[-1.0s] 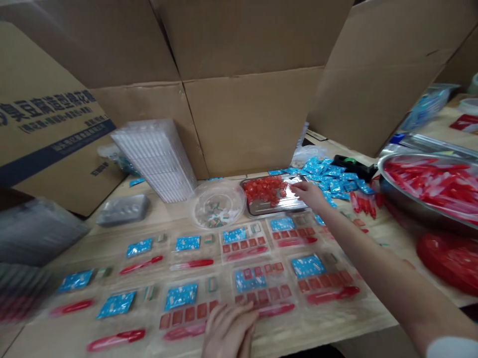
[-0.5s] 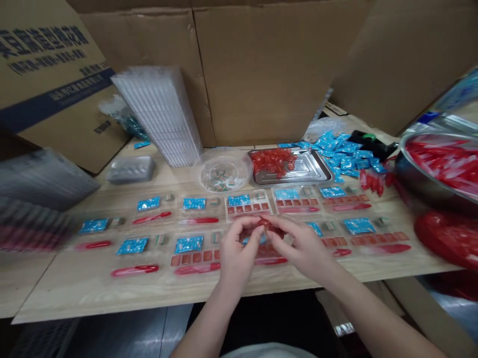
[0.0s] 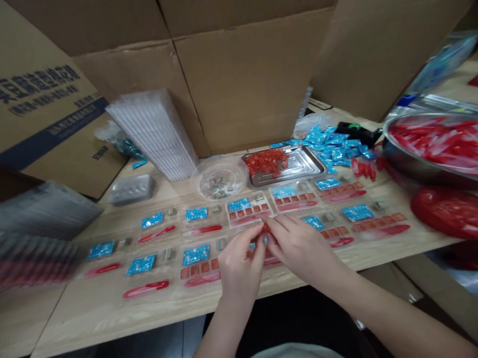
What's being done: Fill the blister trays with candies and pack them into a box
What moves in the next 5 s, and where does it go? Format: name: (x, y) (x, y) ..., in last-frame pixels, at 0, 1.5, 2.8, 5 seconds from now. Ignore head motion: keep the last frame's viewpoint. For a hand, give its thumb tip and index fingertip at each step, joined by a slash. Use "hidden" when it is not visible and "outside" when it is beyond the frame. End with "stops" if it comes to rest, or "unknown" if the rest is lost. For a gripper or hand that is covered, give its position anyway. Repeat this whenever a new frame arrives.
clear plastic candy insert tray: hidden (254, 239) (205, 231) (210, 221)
left hand: (260, 236)/(265, 227) (252, 269)/(256, 266) (187, 242)/(187, 242) (127, 211)/(128, 202)
right hand: (270, 232)/(265, 224) (244, 237)/(245, 234) (264, 213)/(259, 205) unknown

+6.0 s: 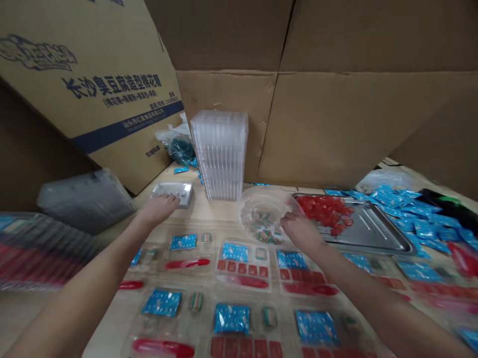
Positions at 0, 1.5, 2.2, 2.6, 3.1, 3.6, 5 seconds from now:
clear plastic candy insert tray: (172, 192) (246, 248) (291, 247) (267, 243) (270, 287) (266, 283) (345, 339)
clear plastic candy insert tray: hidden (247, 248) (303, 250) (290, 233) (315, 230) (319, 291) hidden
left hand: (172, 202)/(176, 204) (243, 245)/(249, 247) (280, 262)/(280, 263) (275, 293)/(288, 259) (297, 334)/(307, 321) (282, 303)/(250, 266) (339, 356)/(347, 339)

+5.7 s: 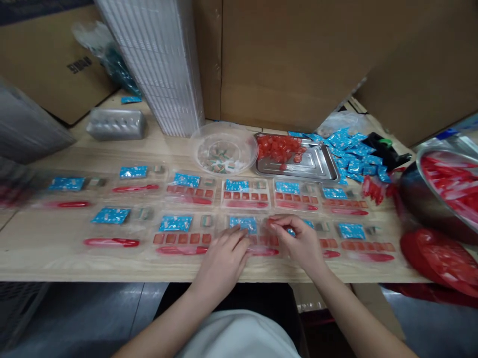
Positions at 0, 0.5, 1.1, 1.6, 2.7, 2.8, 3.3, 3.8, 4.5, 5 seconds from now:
small red square candy: hidden hidden hidden hidden hidden hidden hidden hidden (286, 155) (261, 202)
left hand: (249, 253)/(254, 243) (247, 252)/(254, 242) (247, 251)/(254, 239) (247, 252)/(255, 240) (248, 251)/(255, 235) (247, 251)/(254, 236) (240, 235)/(246, 229) (244, 247)/(248, 242) (241, 249)/(250, 242) (245, 223)/(249, 213)
right hand: (274, 224)/(275, 225) (273, 219)/(272, 219) (264, 209)/(264, 210) (258, 226)/(259, 229) (248, 221)/(242, 224) (250, 221)/(244, 221) (255, 227)/(255, 216) (256, 217)/(252, 210) (284, 155)/(284, 154) (264, 200)/(260, 199)

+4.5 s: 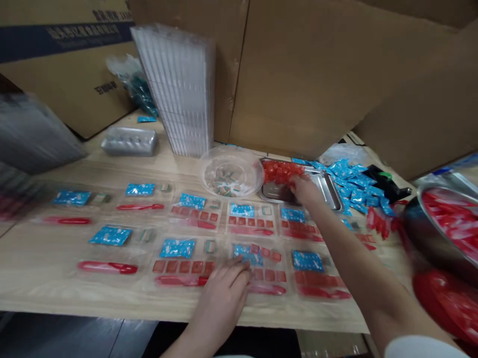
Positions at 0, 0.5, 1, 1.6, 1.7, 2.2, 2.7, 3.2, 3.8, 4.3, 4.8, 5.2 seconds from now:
small red square candy: (292, 184) (271, 236) (260, 257) (263, 261) (274, 266) (258, 263) (276, 269) hidden hidden hidden hidden hidden
left hand: (246, 285)/(256, 278) (254, 259)/(259, 248) (254, 255)/(260, 262) (263, 262)/(267, 268) (270, 272)/(269, 271) (262, 276)/(248, 263) (275, 270)/(262, 269) (243, 280)/(248, 275) (242, 283)/(250, 287) (242, 284)/(250, 288) (243, 283)/(252, 284) (248, 284)/(251, 282)
right hand: (291, 184)/(291, 183) (274, 234)/(270, 232) (263, 265)/(260, 254) (272, 269)/(262, 257) (276, 268)/(265, 257) outside (420, 289)/(406, 274) (265, 259)/(260, 251) (250, 251)/(246, 246) (297, 203)/(297, 201) (284, 194)/(281, 194) (240, 241)/(234, 248)

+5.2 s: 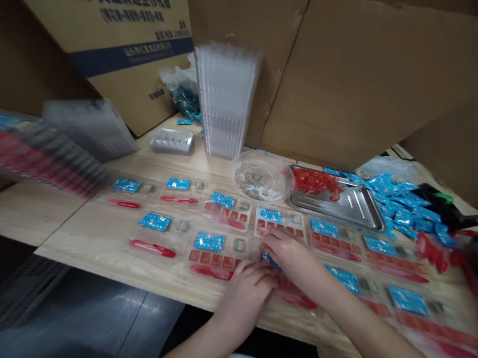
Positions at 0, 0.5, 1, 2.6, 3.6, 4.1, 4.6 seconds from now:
clear plastic candy insert tray: (275, 262) (270, 259) (177, 230) (186, 180) (189, 178) (189, 182) (179, 179)
left hand: (276, 288)/(280, 287) (270, 292)/(283, 292) (228, 261)/(206, 222) (194, 202)/(212, 168) (187, 185)/(181, 150) (183, 198)/(191, 158) (183, 207)/(192, 170)
right hand: (269, 245)/(263, 250) (299, 294)/(288, 261) (197, 279)/(178, 254) unknown

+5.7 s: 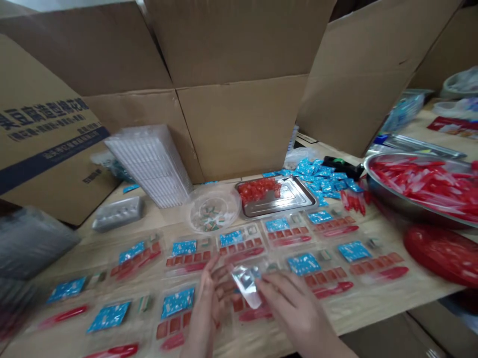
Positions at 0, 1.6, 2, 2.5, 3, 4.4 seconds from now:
small red square candy: hidden hidden hidden (263, 203) (244, 252) (235, 280)
right hand: (272, 301)/(257, 288) (270, 200)/(266, 196) (248, 205)/(242, 197) (265, 204)/(261, 201) (252, 258)/(242, 245) (250, 287)/(239, 285)

